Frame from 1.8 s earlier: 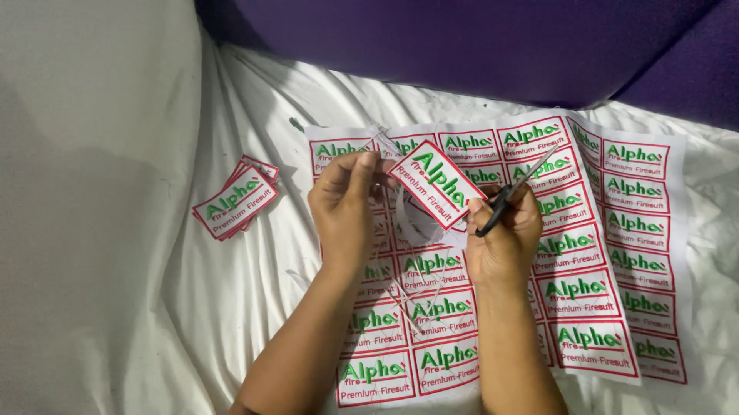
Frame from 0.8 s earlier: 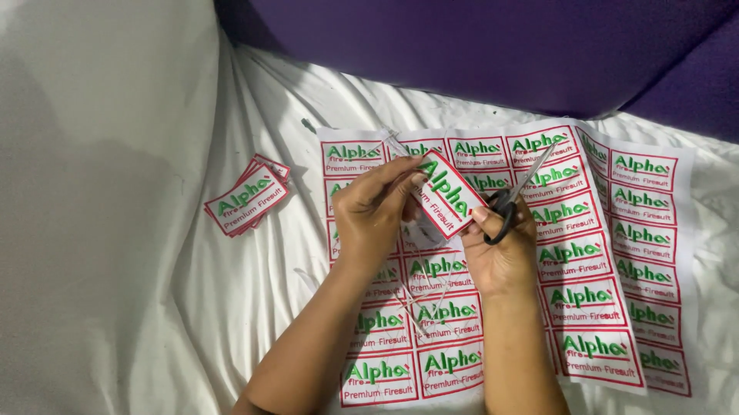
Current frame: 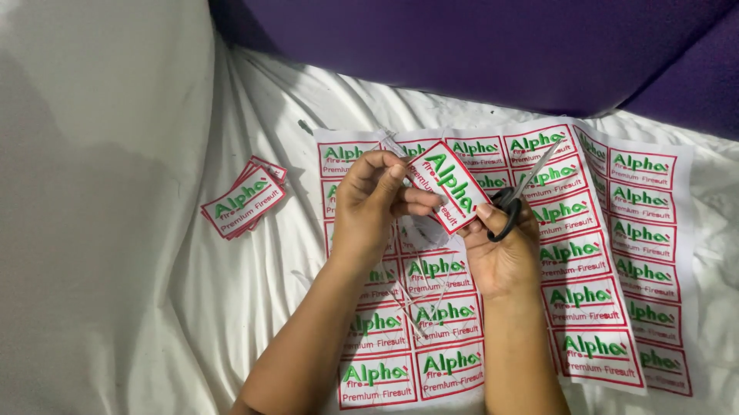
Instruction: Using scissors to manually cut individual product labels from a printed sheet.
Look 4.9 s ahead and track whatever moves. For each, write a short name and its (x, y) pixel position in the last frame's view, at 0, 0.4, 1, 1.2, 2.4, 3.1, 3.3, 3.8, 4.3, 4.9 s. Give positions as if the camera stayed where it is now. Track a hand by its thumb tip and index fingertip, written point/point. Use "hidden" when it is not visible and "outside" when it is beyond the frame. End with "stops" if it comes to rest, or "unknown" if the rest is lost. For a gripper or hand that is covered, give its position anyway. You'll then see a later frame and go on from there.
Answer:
red-bordered Alpha label: (448, 187) (444, 165) (441, 151) (441, 150) (435, 160) (470, 203) (473, 201) (464, 204) (463, 201) (430, 194)
black-handled scissors: (516, 194) (512, 202) (437, 222) (434, 224) (483, 204) (514, 196) (516, 194) (509, 196) (509, 196) (470, 205)
left hand: (397, 167)/(401, 166) (397, 163)/(396, 163) (389, 159)/(390, 161) (388, 160)/(389, 161) (398, 167)/(397, 170) (439, 192)/(432, 189) (414, 171)/(425, 184) (416, 177)/(427, 180) (442, 198)/(433, 182) (413, 178)/(406, 161)
right hand: (477, 205)/(493, 210) (481, 210)/(499, 214) (445, 234)/(430, 255) (440, 237)/(424, 259) (463, 223)/(465, 226) (481, 200)/(515, 216) (484, 198)/(516, 216) (478, 205)/(507, 218) (480, 201)/(506, 216) (445, 215)/(464, 221)

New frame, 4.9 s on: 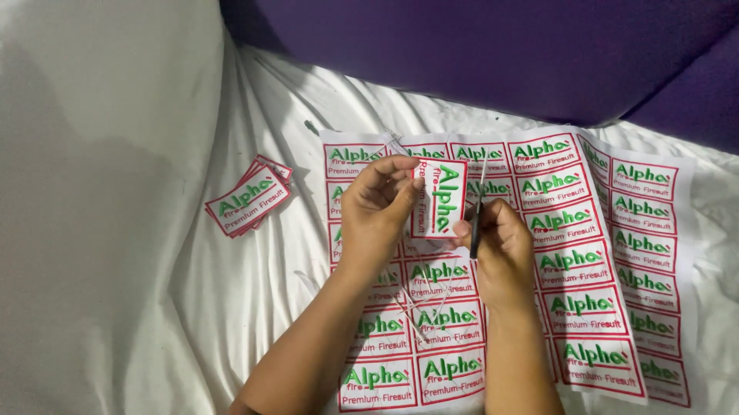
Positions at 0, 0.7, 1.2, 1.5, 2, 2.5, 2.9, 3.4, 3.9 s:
red-bordered Alpha label: (439, 198) (428, 201) (429, 201) (427, 197) (431, 198) (429, 195) (432, 196) (430, 196) (424, 197)
black-handled scissors: (478, 210) (447, 222) (449, 221) (446, 221) (449, 218) (444, 218) (447, 219) (442, 223) (437, 223)
left hand: (422, 181)/(415, 164) (417, 185)/(420, 164) (416, 185)/(421, 166) (413, 182)/(418, 162) (418, 184)/(419, 164) (416, 178)/(417, 162) (417, 182)/(417, 165) (411, 179)/(411, 171) (405, 177)/(407, 174)
right hand: (453, 220)/(471, 226) (458, 244)/(440, 258) (468, 241)/(445, 259) (468, 239)/(444, 261) (480, 231)/(444, 259) (474, 232)/(441, 260) (475, 236)/(441, 258) (461, 237)/(435, 259) (453, 239)/(435, 260)

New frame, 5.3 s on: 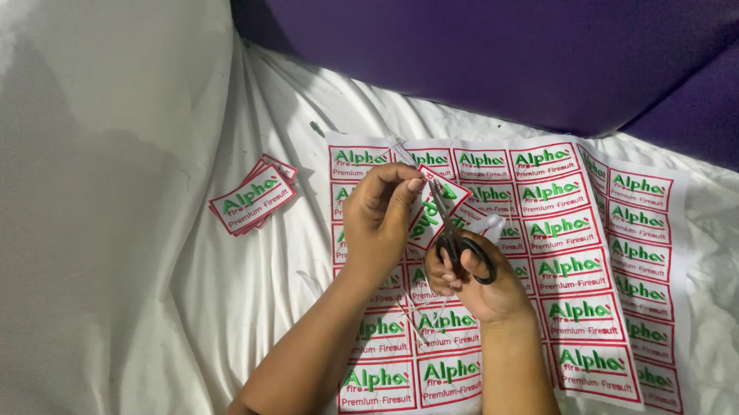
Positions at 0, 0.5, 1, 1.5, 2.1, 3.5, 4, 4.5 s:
red-bordered Alpha label: (433, 207) (434, 208) (432, 207) (432, 208) (452, 223) (468, 241) stops
black-handled scissors: (448, 228) (449, 228) (448, 227) (457, 226) (510, 218) (525, 220) (522, 230) (528, 229)
left hand: (417, 183)/(419, 182) (425, 185)/(422, 180) (424, 184)/(418, 181) (423, 182)/(418, 175) (449, 204)/(447, 188) (461, 211)/(461, 197) (463, 210)/(454, 204) (461, 206)/(454, 194)
right hand: (463, 252)/(445, 266) (467, 250)/(443, 267) (466, 247)/(445, 263) (473, 251)/(451, 264) (464, 220)/(500, 220) (485, 218)/(515, 229) (486, 219)/(519, 232) (493, 220)/(524, 235)

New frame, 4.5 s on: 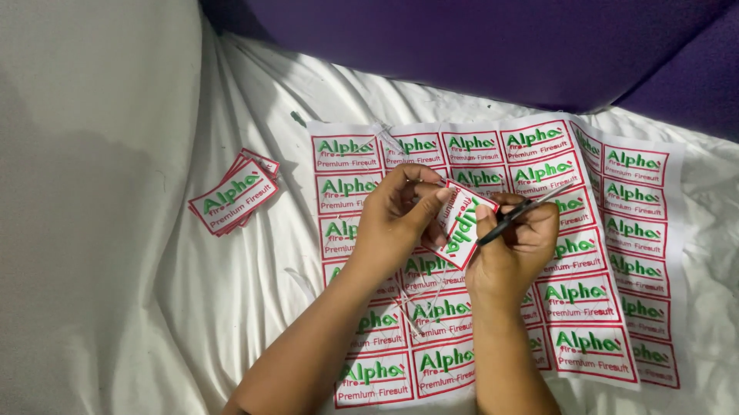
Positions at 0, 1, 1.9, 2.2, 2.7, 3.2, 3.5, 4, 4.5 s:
red-bordered Alpha label: (458, 224) (445, 209) (405, 185) (404, 184) (404, 184) (402, 184) (421, 206) (437, 199) (373, 173)
black-handled scissors: (516, 213) (501, 199) (439, 198) (442, 198) (443, 198) (452, 201) (492, 198) (503, 201) (454, 201)
left hand: (446, 192)/(439, 181) (439, 191)/(437, 178) (405, 166)/(398, 154) (400, 166)/(397, 155) (404, 169)/(401, 159) (403, 167)/(400, 157) (429, 191)/(429, 180) (446, 190)/(426, 164) (390, 162)/(366, 159)
right hand: (480, 205)/(513, 219) (466, 198)/(495, 208) (436, 229)/(465, 216) (442, 226)/(469, 216) (439, 223)/(469, 220) (442, 219)/(473, 223) (466, 206)/(496, 213) (480, 200)/(497, 208) (432, 216)/(464, 215)

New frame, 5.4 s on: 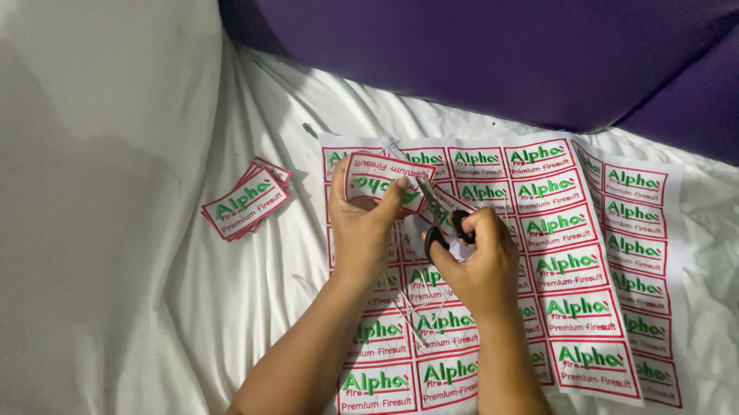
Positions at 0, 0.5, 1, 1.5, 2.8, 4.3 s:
red-bordered Alpha label: (388, 182) (391, 182) (391, 182) (389, 182) (380, 161) (381, 157)
left hand: (407, 179)/(376, 162) (407, 182)/(375, 160) (407, 182)/(376, 160) (400, 180)/(364, 157) (395, 179)/(335, 142) (388, 173)/(324, 141)
right hand: (437, 242)/(466, 234) (441, 237)/(467, 235) (444, 235)/(468, 236) (435, 230)/(472, 229) (444, 228)/(475, 228) (450, 226)/(479, 223)

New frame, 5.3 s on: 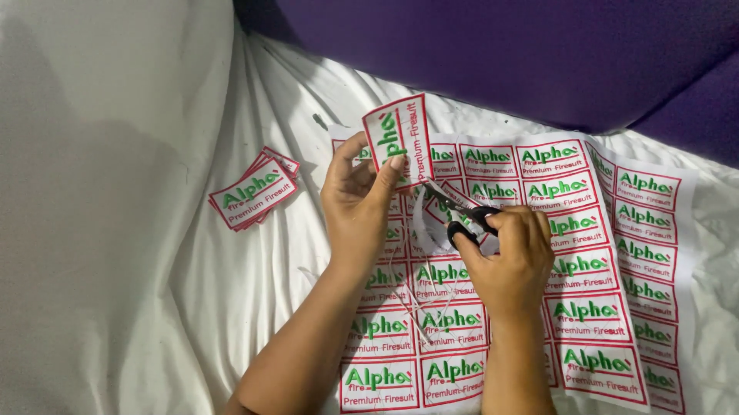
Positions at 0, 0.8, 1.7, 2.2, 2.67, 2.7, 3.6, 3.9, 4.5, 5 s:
red-bordered Alpha label: (398, 142) (424, 140) (429, 148) (407, 135) (381, 155) (382, 155) (398, 174) (382, 161) (391, 170) (402, 198)
left hand: (402, 158)/(378, 134) (411, 164)/(387, 141) (406, 168)/(395, 148) (402, 158)/(382, 138) (409, 169)/(389, 164) (411, 169)/(391, 164) (417, 181)/(399, 171) (416, 165)/(401, 169) (421, 176)/(405, 170) (424, 184)/(416, 178)
right hand: (460, 224)/(493, 224) (460, 227)/(490, 228) (458, 227)/(484, 228) (451, 228)/(490, 235) (442, 236)/(473, 241) (443, 235)/(474, 241) (454, 236)/(481, 242) (439, 234)/(480, 244) (453, 238)/(484, 241) (457, 240)/(488, 244)

